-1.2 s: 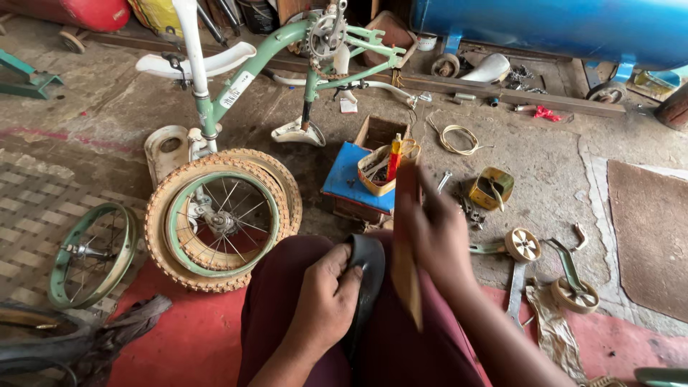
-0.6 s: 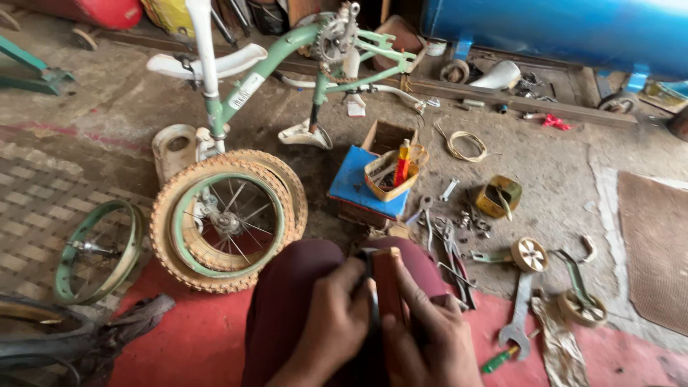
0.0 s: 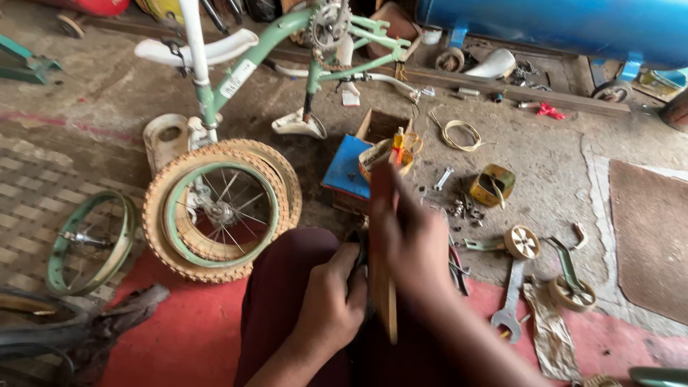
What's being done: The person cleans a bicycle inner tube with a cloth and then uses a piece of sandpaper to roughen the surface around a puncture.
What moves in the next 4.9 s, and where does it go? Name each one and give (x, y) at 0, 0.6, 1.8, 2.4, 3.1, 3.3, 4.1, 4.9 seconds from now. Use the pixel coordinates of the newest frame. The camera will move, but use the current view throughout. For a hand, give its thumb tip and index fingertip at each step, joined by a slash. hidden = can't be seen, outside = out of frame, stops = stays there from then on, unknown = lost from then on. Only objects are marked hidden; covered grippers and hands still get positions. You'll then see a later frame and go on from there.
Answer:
wooden sandpaper stick: (382, 249) (383, 212) (388, 218) (393, 305) (381, 207) (402, 296) (392, 205) (386, 223)
left hand: (364, 268)/(366, 261) (354, 265)/(364, 240) (348, 264)/(359, 242) (354, 266)/(358, 242) (355, 271)/(364, 243) (357, 269)/(367, 243) (352, 264)/(365, 244) (359, 269)/(369, 248)
right hand: (387, 209)/(397, 172) (384, 179)/(396, 143) (379, 184)/(383, 153) (386, 243)/(387, 197) (381, 179)/(391, 145) (395, 232)/(395, 190) (392, 174)/(403, 141) (390, 183)/(401, 152)

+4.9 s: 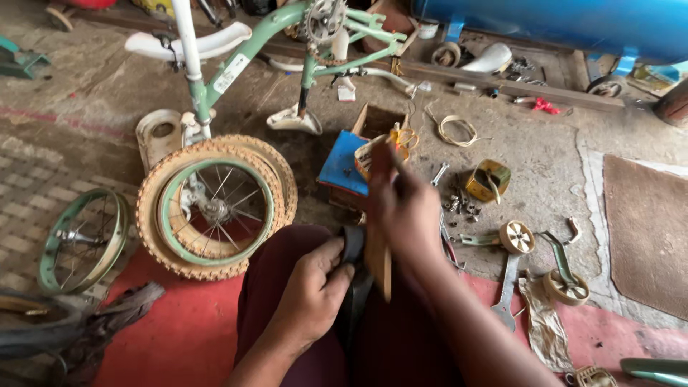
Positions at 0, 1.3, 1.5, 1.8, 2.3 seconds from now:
black rubber inner tube: (357, 269) (353, 274) (358, 270) (351, 279) (314, 228)
wooden sandpaper stick: (378, 224) (372, 292) (397, 214) (362, 252) (478, 218)
left hand: (352, 270)/(362, 248) (354, 269)/(362, 247) (352, 267)/(360, 249) (349, 271)/(349, 234) (313, 245)/(318, 220)
right hand: (383, 183)/(395, 151) (374, 240)/(373, 196) (397, 185)/(405, 147) (352, 213)/(352, 176) (470, 210)/(493, 206)

